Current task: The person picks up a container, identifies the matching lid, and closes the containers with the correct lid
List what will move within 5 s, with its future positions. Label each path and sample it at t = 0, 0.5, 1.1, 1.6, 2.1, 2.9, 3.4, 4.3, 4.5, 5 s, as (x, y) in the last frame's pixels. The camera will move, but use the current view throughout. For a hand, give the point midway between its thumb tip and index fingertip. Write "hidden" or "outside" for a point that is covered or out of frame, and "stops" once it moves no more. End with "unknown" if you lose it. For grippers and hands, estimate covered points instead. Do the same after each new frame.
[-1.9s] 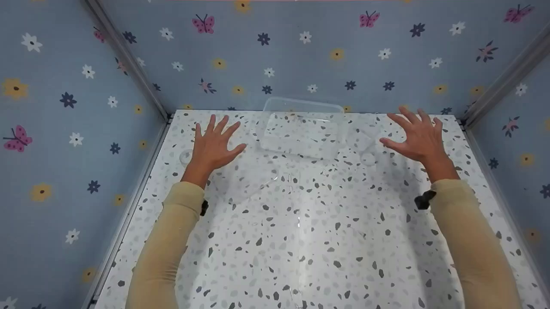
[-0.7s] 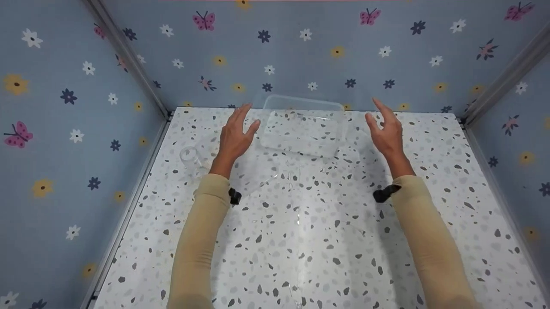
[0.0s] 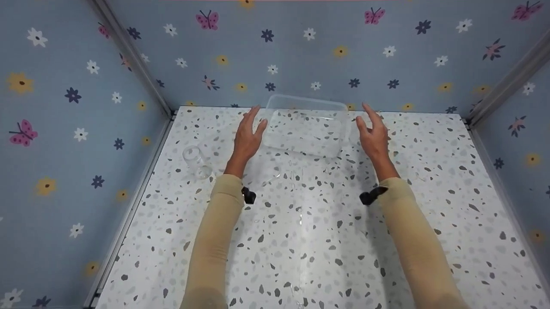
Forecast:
clear rectangular plastic container: (305, 127) (305, 127) (305, 127) (305, 127) (303, 126) (304, 126) (304, 126) (309, 131) (309, 132) (313, 136)
left hand: (256, 111) (257, 111) (260, 118) (259, 120) (260, 123) (260, 123) (259, 123) (264, 130) (265, 132) (267, 138)
right hand: (354, 108) (345, 114) (336, 124) (333, 129) (333, 130) (334, 130) (334, 130) (342, 133) (344, 135) (347, 138)

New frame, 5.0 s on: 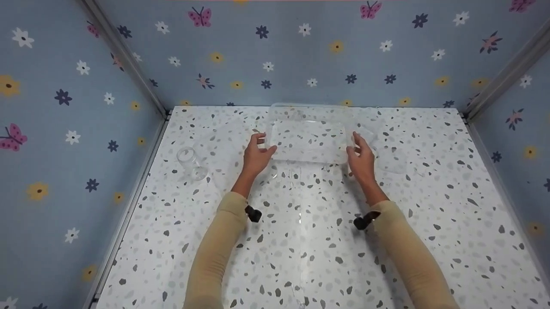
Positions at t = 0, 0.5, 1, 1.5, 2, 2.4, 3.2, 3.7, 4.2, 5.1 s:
left hand: (264, 136) (266, 142) (267, 147) (268, 150) (268, 149) (263, 149) (236, 154) (221, 157) (210, 166) (202, 175)
right hand: (345, 135) (349, 138) (350, 141) (351, 142) (351, 142) (355, 141) (365, 140) (369, 138) stops

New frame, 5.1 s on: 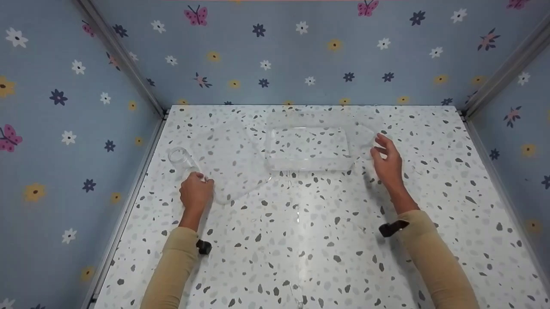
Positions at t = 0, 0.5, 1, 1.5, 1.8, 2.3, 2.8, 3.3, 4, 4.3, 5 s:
large translucent rectangular lid: (229, 160) (229, 160) (229, 161) (228, 160) (227, 160) (226, 158) (224, 156) (222, 151) (226, 144) (229, 140) (248, 141)
left hand: (200, 175) (200, 176) (199, 173) (197, 170) (195, 167) (194, 165) (190, 163) (186, 156) (188, 149) (190, 145) (207, 141)
right hand: (368, 137) (372, 137) (375, 136) (376, 135) (376, 134) (376, 136) (376, 132) (382, 124) (387, 116) stops

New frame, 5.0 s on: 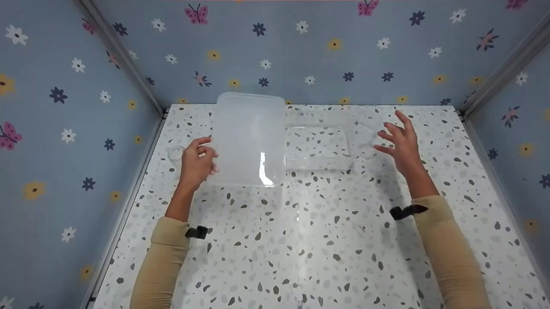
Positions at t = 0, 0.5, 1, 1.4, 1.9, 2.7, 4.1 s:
large translucent rectangular lid: (248, 140) (264, 143) (278, 149) (288, 152) (297, 157) (307, 162) (314, 147)
left hand: (207, 140) (221, 139) (237, 139) (246, 139) (256, 141) (271, 146) (259, 134)
right hand: (386, 113) (379, 113) (372, 115) (365, 115) (358, 115) (346, 120) (357, 121)

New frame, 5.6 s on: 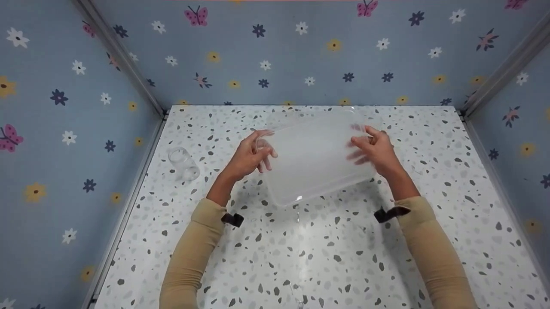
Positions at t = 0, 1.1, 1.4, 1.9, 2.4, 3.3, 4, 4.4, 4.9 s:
large translucent rectangular lid: (317, 157) (324, 137) (323, 136) (321, 137) (310, 131) (315, 128) (323, 124) (320, 127) (318, 131)
left hand: (268, 137) (272, 145) (274, 147) (271, 147) (261, 141) (266, 142) (246, 119) (244, 110) (258, 121)
right hand: (346, 127) (361, 120) (359, 121) (357, 125) (364, 120) (345, 136) (353, 133) (350, 134) (349, 135)

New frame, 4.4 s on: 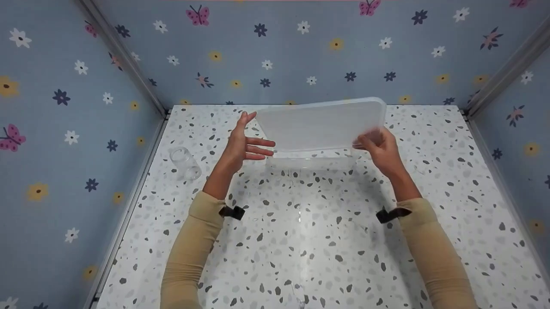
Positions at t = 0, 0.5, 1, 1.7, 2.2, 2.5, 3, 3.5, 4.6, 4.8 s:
large translucent rectangular lid: (321, 126) (320, 131) (318, 140) (319, 145) (316, 141) (312, 130) (310, 128) (318, 129) stops
left hand: (246, 109) (259, 120) (266, 133) (267, 130) (262, 128) (255, 123) (259, 125) (268, 128) (264, 120) (263, 121)
right hand: (352, 133) (351, 135) (352, 138) (351, 141) (354, 128) (370, 116) (361, 116) (363, 119) (367, 112) (365, 111)

